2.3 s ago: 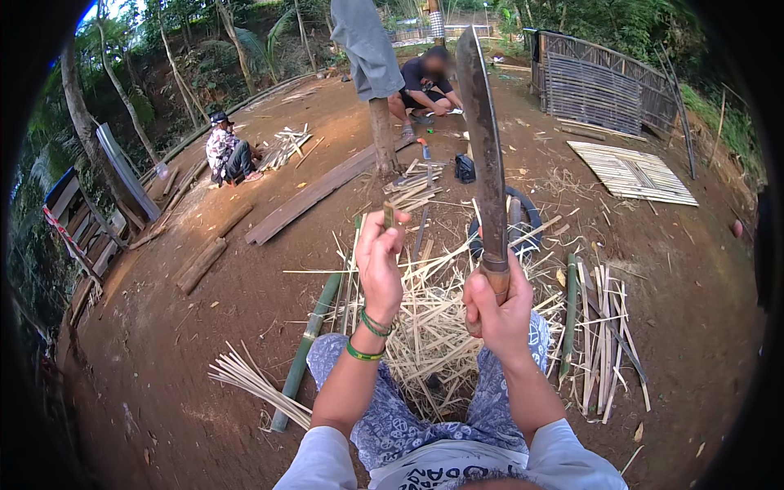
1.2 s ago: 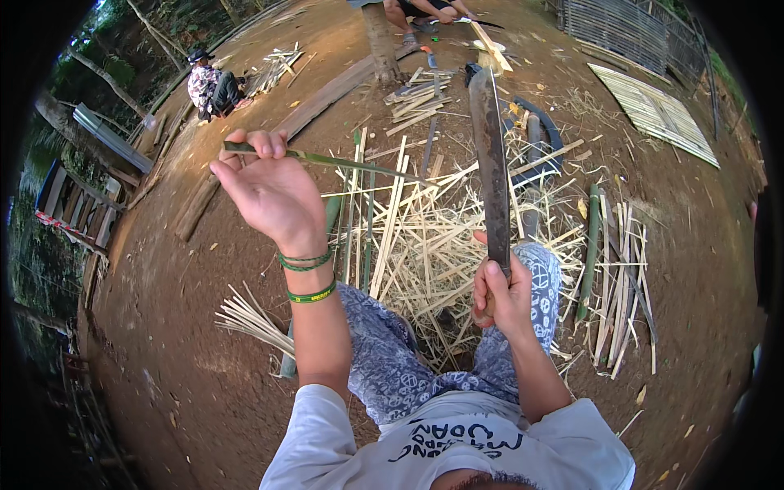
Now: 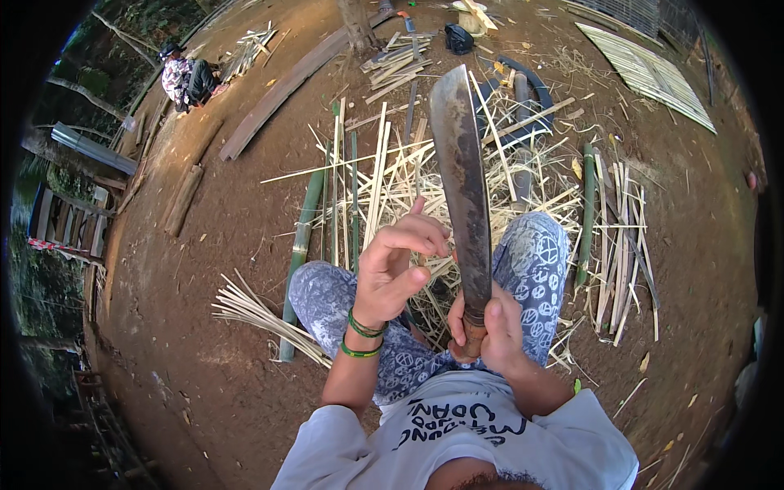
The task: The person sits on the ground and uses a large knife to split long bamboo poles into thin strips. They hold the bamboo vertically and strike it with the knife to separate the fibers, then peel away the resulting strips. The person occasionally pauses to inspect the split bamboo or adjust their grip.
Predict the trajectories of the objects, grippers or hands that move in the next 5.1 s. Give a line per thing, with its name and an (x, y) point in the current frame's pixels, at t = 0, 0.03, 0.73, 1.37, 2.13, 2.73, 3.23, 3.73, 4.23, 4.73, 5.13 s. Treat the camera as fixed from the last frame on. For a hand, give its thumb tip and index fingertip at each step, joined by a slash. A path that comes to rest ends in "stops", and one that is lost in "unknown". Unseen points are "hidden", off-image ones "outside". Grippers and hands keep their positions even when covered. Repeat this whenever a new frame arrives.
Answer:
machete with wooden handle: (467, 202) (468, 201) (440, 207) (419, 227) (343, 288) (362, 260) (356, 264) (350, 238) (377, 226) (379, 222) (377, 229)
thin bamboo strip: (423, 260) (423, 260) (438, 277) (398, 292) (396, 268) (395, 254) (390, 244) (391, 242) (390, 237) (402, 239) (405, 238)
left hand: (429, 274)/(431, 249) (429, 275)/(430, 250) (436, 285)/(434, 261) (387, 305)/(394, 290) (370, 331)/(367, 306) (366, 318)/(366, 319) (351, 319)/(341, 295) (326, 360)/(360, 323) (325, 307)/(337, 271) (384, 295)/(375, 283) (380, 290)/(376, 286)
right hand: (496, 298)/(449, 279) (500, 298)/(450, 279) (489, 315)/(449, 269) (470, 320)/(446, 279) (424, 335)/(409, 305) (412, 306)/(408, 289) (404, 306)/(405, 298) (425, 305)/(415, 309) (419, 277)/(410, 300) (426, 279)/(419, 297) (420, 278)/(422, 285)

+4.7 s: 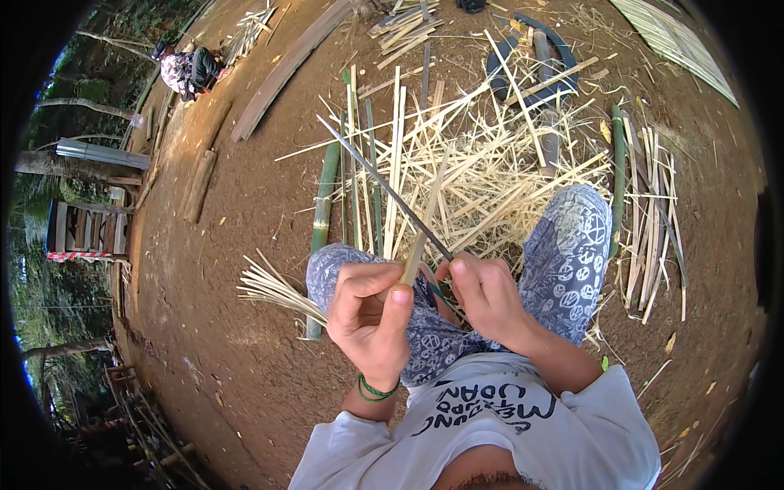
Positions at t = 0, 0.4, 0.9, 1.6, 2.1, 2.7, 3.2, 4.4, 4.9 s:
machete with wooden handle: (399, 201) (397, 207) (453, 196) (390, 220) (404, 218) (402, 216) (385, 228) (384, 229) (417, 211)
thin bamboo strip: (425, 223) (429, 221) (432, 228) (428, 229) (426, 227) (417, 233) (408, 235) (413, 238) (418, 238)
left hand: (407, 288)/(397, 274) (402, 283)/(398, 277) (400, 285)/(400, 279) (394, 290)/(394, 286) (393, 295)/(394, 290) (383, 294)/(386, 291) (386, 289)/(387, 287) (382, 288)/(384, 283) (398, 288)/(396, 288)
right hand: (454, 264)/(446, 281) (447, 261)/(449, 267) (476, 242)/(468, 261) (449, 275)/(448, 272) (453, 272)/(452, 283) (443, 267)/(445, 278) (428, 278)/(438, 285) (446, 279)/(450, 290) (452, 252)/(459, 261)

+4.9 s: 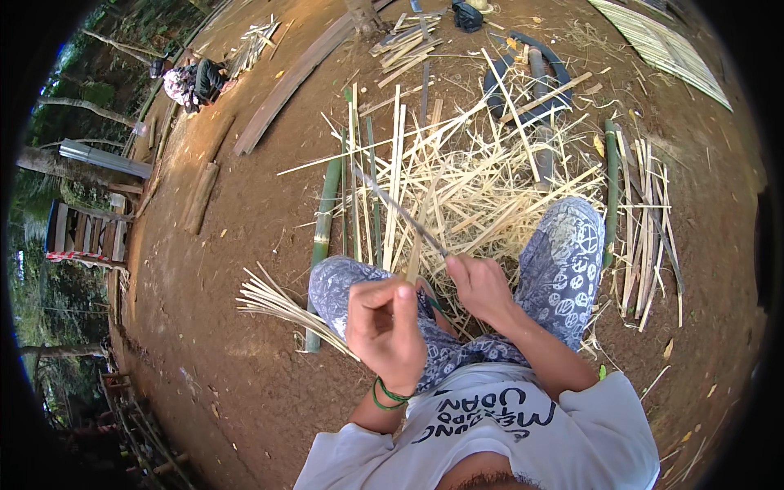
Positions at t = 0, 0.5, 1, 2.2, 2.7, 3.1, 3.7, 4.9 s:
machete with wooden handle: (415, 225) (404, 250) (387, 252) (390, 243) (393, 241) (408, 234) (418, 234) (385, 263)
thin bamboo strip: (416, 249) (414, 280) (416, 250) (385, 274) (384, 262) (387, 268) (381, 266) (374, 274)
left hand: (397, 295)/(396, 295) (373, 364)/(377, 344) (356, 340)/(388, 344) (263, 399)/(329, 398) (244, 380)/(306, 386) (252, 394)/(313, 394) (244, 395)/(306, 397) (252, 407)/(305, 405)
right hand: (449, 264)/(455, 273) (455, 296)/(459, 306) (446, 292)/(450, 301) (430, 284)/(438, 297) (426, 273)/(438, 290) (433, 270)/(443, 286) (435, 266)/(447, 286) (426, 287)/(437, 300)

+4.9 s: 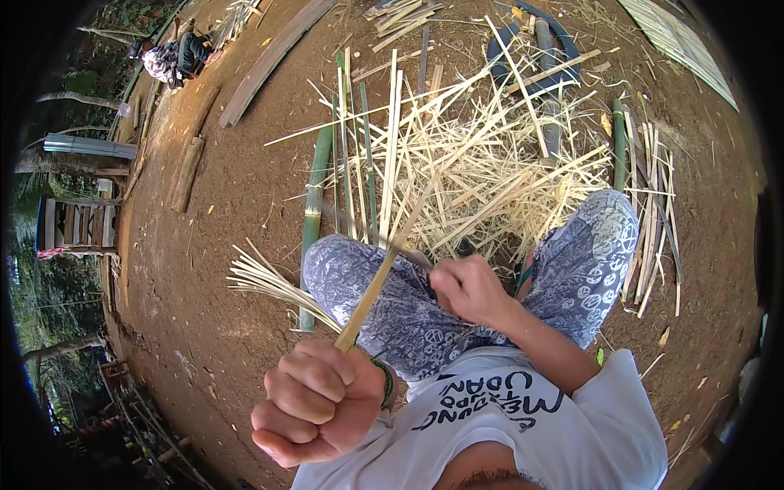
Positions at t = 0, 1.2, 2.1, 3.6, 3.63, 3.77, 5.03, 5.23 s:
machete with wooden handle: (386, 243) (379, 198) (441, 188) (401, 161) (403, 160) (382, 160) (400, 174) (373, 180)
thin bamboo strip: (383, 269) (375, 255) (351, 115) (366, 142) (369, 141) (378, 145) (401, 150) (392, 159)
left hand: (249, 441)/(309, 429) (209, 401)/(276, 403) (142, 34)/(198, 78) (99, 211)/(206, 259) (97, 211)/(206, 261) (99, 210)/(210, 260) (104, 235)/(228, 277) (105, 250)/(225, 284)
right hand: (432, 271)/(441, 283) (415, 223)/(434, 250) (447, 207)/(450, 230) (426, 230)/(440, 239) (428, 228)/(442, 239) (426, 239)/(440, 247) (424, 232)/(441, 245) (423, 244)/(437, 248)

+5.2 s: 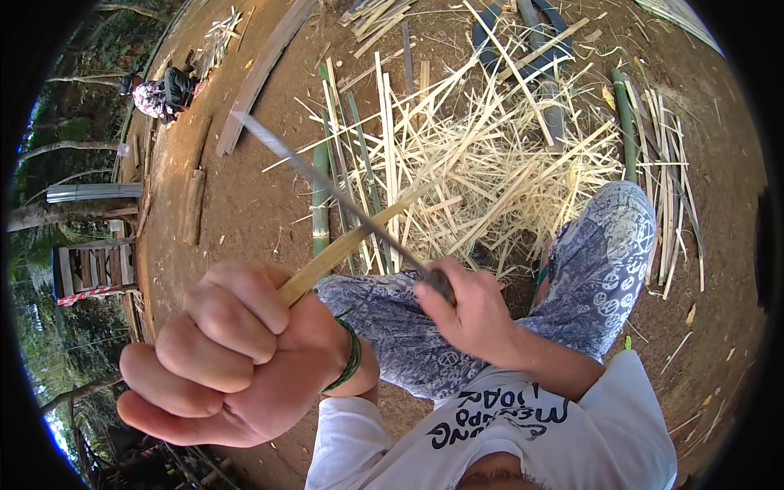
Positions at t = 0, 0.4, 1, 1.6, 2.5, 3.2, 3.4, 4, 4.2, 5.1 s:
machete with wooden handle: (361, 216) (386, 213) (411, 210) (360, 238) (421, 234) (443, 197) (438, 192) (417, 175) (442, 193) (437, 194)
thin bamboo strip: (343, 246) (347, 251) (337, 257) (342, 271) (370, 319) (295, 233) (259, 199) (253, 168) (243, 145) (245, 158)
left hand: (121, 408)/(213, 403) (136, 420)/(216, 410) (138, 421)/(217, 410) (153, 434)/(232, 423) (242, 482)/(301, 455) (95, 337)/(162, 290) (106, 258)/(150, 128) (195, 201)/(281, 170) (207, 185)/(291, 164) (213, 191)/(290, 173)
right hand: (420, 278)/(437, 275) (427, 261)/(441, 265) (431, 250)/(444, 260) (421, 298)/(435, 289) (442, 275)/(457, 279) (448, 220)/(463, 238) (446, 212)/(460, 229) (436, 214)/(447, 231) (444, 215)/(456, 230) (443, 212)/(454, 221)

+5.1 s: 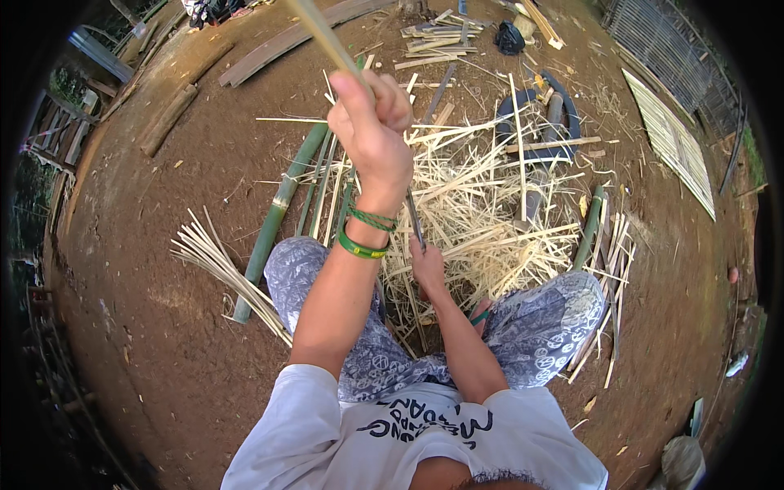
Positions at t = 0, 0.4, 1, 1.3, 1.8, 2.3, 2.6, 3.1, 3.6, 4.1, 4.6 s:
machete with wooden handle: (414, 217) (416, 214) (407, 211) (406, 200) (409, 230) (462, 151) (553, 114) (643, 100) (609, 60) (461, 144) (535, 73)
thin bamboo strip: (358, 78) (340, 78) (344, 75) (337, 90) (334, 90) (298, 220) (394, 176) (512, 162) (505, 143) (490, 120) (472, 171)
left hand: (316, 80)/(371, 120) (310, 79)/(367, 119) (310, 76)/(362, 116) (304, 84)/(356, 122) (305, 90)/(352, 125) (112, 327)/(191, 304) (192, 334)/(209, 272) (323, 244)/(340, 199) (468, 219)/(485, 193) (445, 224)/(462, 228) (431, 261)/(432, 286)
right hand: (413, 235)/(416, 248) (411, 232)/(412, 249) (403, 232)/(403, 247) (398, 226)/(400, 241) (406, 246)/(408, 262) (430, 149)/(424, 160) (514, 92)/(517, 102) (598, 80)/(600, 91) (572, 121)/(572, 123) (526, 161)/(544, 158) (563, 142)/(572, 143)

